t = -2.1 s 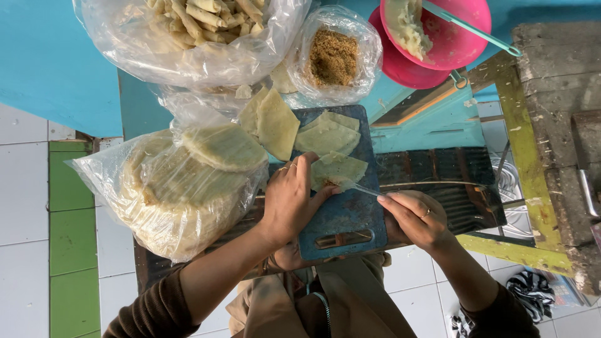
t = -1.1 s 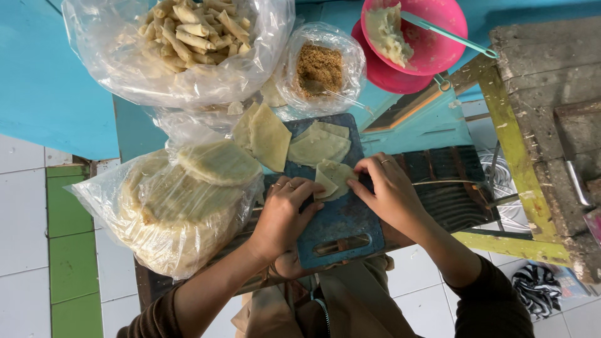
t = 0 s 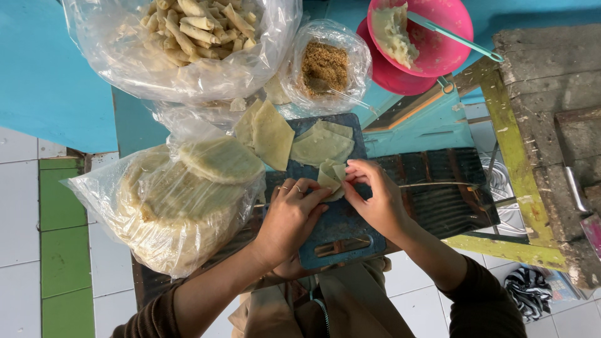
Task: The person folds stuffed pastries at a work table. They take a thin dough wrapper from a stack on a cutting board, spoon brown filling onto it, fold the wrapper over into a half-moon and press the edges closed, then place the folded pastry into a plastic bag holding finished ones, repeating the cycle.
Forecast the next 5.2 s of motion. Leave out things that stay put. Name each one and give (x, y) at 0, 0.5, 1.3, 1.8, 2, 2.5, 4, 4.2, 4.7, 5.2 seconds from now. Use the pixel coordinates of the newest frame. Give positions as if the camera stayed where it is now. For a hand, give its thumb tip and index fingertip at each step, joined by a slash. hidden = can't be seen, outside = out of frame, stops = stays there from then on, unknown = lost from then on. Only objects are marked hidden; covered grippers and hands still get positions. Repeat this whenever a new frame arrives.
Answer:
thin dough wrapper with brown filling: (332, 178) (328, 180) (328, 177) (329, 176) (328, 176) (323, 170) (322, 165) (324, 162) (322, 154) (325, 148)
left hand: (324, 209)/(330, 190) (320, 206)/(327, 192) (328, 202)/(320, 186) (321, 187)/(322, 182) (324, 195)/(321, 184) (322, 180)/(313, 175) (317, 165)/(310, 162) (317, 157)/(309, 152) (311, 161)/(316, 151) (318, 154)/(320, 141)
right hand: (344, 186)/(351, 162) (338, 195)/(333, 175) (336, 192)/(334, 174) (343, 186)/(334, 180) (335, 195)/(334, 184) (329, 179)/(335, 170) (332, 165)/(336, 157) (331, 160)/(329, 152) (345, 164)/(326, 146) (338, 149)/(334, 140)

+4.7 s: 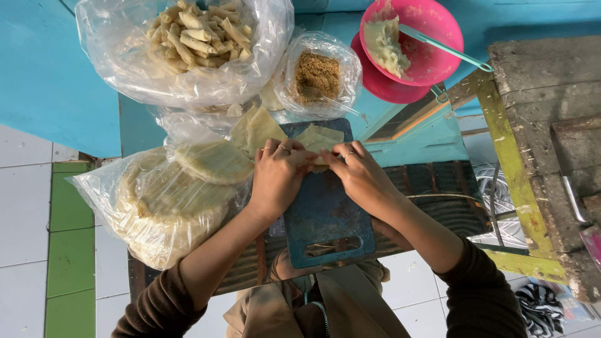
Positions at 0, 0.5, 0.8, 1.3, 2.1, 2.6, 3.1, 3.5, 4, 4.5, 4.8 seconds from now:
thin dough wrapper with brown filling: (319, 160) (322, 154) (320, 150) (320, 160) (321, 168) (325, 168) (326, 170) (325, 171) (322, 166) (202, 1) (202, 1)
left hand: (309, 166)/(314, 157) (315, 160)/(317, 146) (320, 159)/(317, 140) (319, 167)/(319, 156) (321, 175)/(321, 162) (323, 176)/(320, 161) (322, 178)/(317, 165) (322, 179)/(316, 163) (320, 177)/(317, 161) (222, 78)/(209, 44) (289, 163)/(289, 153)
right hand: (343, 170)/(324, 152) (335, 155)/(332, 147) (338, 148)/(331, 146) (331, 167)/(335, 154) (332, 174)/(332, 164) (333, 173)/(342, 157) (334, 174)/(346, 160) (335, 176)/(347, 161) (333, 175)/(350, 153) (346, 152)/(359, 132) (343, 145)/(343, 139)

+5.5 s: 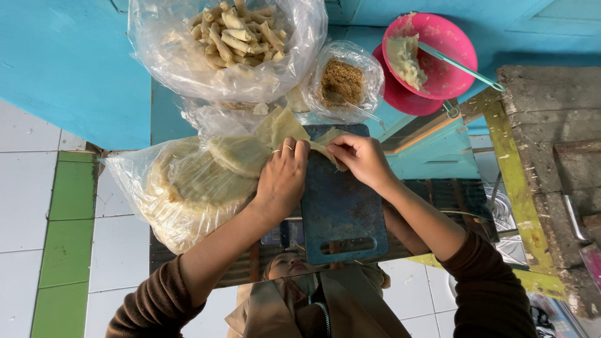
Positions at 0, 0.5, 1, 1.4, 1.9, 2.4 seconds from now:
clear plastic spoon: (354, 107) (354, 107) (354, 107) (354, 107) (354, 107) (367, 98)
thin pale dough wrapper: (331, 146) (330, 146) (332, 146) (378, 134) (345, 192) (349, 194)
left hand: (295, 165)/(302, 148) (317, 173)/(320, 151) (303, 178)/(313, 156) (305, 176)/(317, 158) (324, 193)/(311, 184) (329, 200)/(319, 192)
right hand: (324, 145)/(323, 144) (325, 140)/(321, 145) (336, 131)/(331, 135) (396, 114)/(390, 114) (383, 141)/(382, 132) (383, 103)/(385, 96)

